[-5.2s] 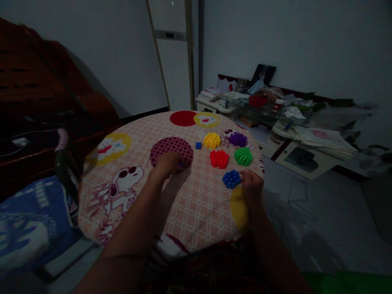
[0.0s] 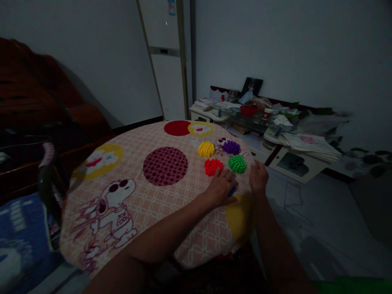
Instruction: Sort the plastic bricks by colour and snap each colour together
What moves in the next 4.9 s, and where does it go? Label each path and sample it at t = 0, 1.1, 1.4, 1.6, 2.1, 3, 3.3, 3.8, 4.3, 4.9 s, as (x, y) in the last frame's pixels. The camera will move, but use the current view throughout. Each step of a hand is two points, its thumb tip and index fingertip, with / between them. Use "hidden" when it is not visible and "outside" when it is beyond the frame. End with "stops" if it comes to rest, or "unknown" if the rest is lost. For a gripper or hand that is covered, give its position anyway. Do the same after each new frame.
cluster of green bricks: (238, 164) (170, 177) (169, 180) (169, 181) (163, 187) hidden hidden hidden hidden hidden
cluster of red bricks: (213, 167) (185, 153) (183, 154) (173, 156) (166, 154) (162, 152) (165, 153) hidden hidden hidden
cluster of yellow bricks: (206, 149) (206, 149) (204, 150) (190, 161) (174, 176) (181, 187) (181, 187) hidden hidden hidden
cluster of purple bricks: (232, 147) (229, 147) (217, 152) (207, 156) (173, 169) (181, 170) (184, 171) (179, 168) (179, 175) (173, 178)
left hand: (236, 201)/(238, 186) (193, 172)/(194, 157) (177, 175)/(174, 158) (174, 163)/(169, 151) (152, 152)/(152, 149) (181, 164)/(178, 149) (216, 207)/(219, 189) (170, 175)/(173, 169) (135, 158)/(130, 154) (157, 147)/(161, 148)
right hand: (253, 165)/(253, 162) (231, 133)/(234, 131) (207, 140)/(209, 139) (186, 151)/(184, 152) (175, 164)/(167, 159) (200, 153)/(198, 148) (216, 145)/(220, 141) (169, 151)/(167, 153) (199, 155)/(199, 152) (176, 158)/(172, 158)

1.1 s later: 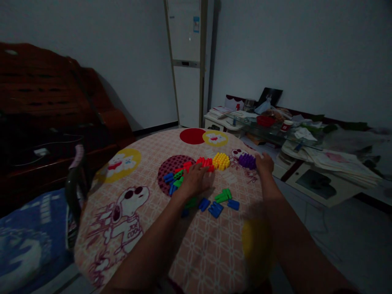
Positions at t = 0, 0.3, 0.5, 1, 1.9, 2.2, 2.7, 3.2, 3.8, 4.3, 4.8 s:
cluster of green bricks: (185, 189) (183, 192) (183, 194) (178, 199) hidden hidden hidden hidden hidden hidden hidden
cluster of red bricks: (201, 165) (198, 165) (188, 166) (182, 163) (179, 162) (182, 162) hidden hidden hidden hidden hidden
cluster of yellow bricks: (221, 161) (220, 161) (204, 173) (189, 189) (195, 202) (195, 202) hidden hidden hidden hidden hidden
cluster of purple bricks: (247, 161) (233, 164) (223, 168) (188, 181) (196, 182) (198, 183) (193, 179) (192, 186) (187, 189) (189, 188) hidden
left hand: (207, 185)/(209, 169) (191, 186)/(189, 168) (189, 174)/(184, 160) (169, 161)/(169, 158) (197, 176)/(195, 160) (231, 229)/(235, 208) (184, 186)/(188, 180) (153, 166)/(149, 161) (174, 156)/(177, 157) (221, 227)/(226, 211) (189, 182)/(190, 183)
right hand: (250, 146)/(253, 144) (223, 151)/(225, 150) (201, 161)/(199, 162) (191, 177)/(183, 170) (216, 165)/(214, 160) (232, 157)/(236, 153) (184, 160)/(182, 161) (215, 167)/(214, 163) (192, 170)/(187, 168) (210, 161)/(207, 164) (209, 162)/(207, 164)

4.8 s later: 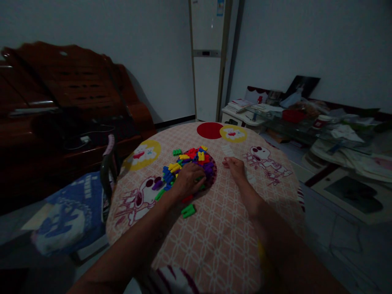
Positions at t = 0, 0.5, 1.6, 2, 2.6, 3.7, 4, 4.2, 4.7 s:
purple plastic brick: hidden hidden hidden hidden (213, 160) (237, 157) stops
left hand: (204, 177)/(205, 178) (198, 169)/(201, 167) (205, 158)/(208, 159) (210, 168)/(210, 167) (214, 160)/(212, 157) (210, 171)/(208, 167) (213, 177)/(210, 169) (212, 174)/(211, 166) (212, 160)/(212, 156)
right hand: (226, 157)/(224, 159) (226, 158)/(223, 161) (239, 154)/(239, 157) (237, 155)/(240, 153) (212, 164)/(209, 161) (238, 160)/(239, 160) (237, 159)/(240, 159) (237, 158)/(239, 160) (215, 166)/(212, 163)

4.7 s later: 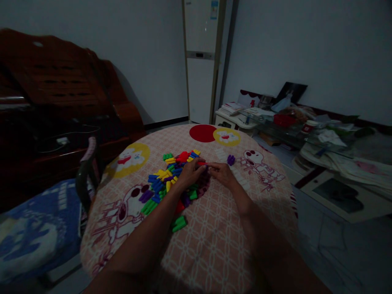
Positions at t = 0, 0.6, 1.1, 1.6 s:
purple plastic brick: (206, 167) (231, 151) (235, 159) (232, 158)
left hand: (205, 166)/(206, 162) (204, 166)/(206, 164) (199, 165)/(203, 163) (202, 174)/(206, 168)
right hand: (208, 172)/(205, 169) (231, 156)/(232, 156) (236, 165)/(236, 166) (235, 160)/(231, 155)

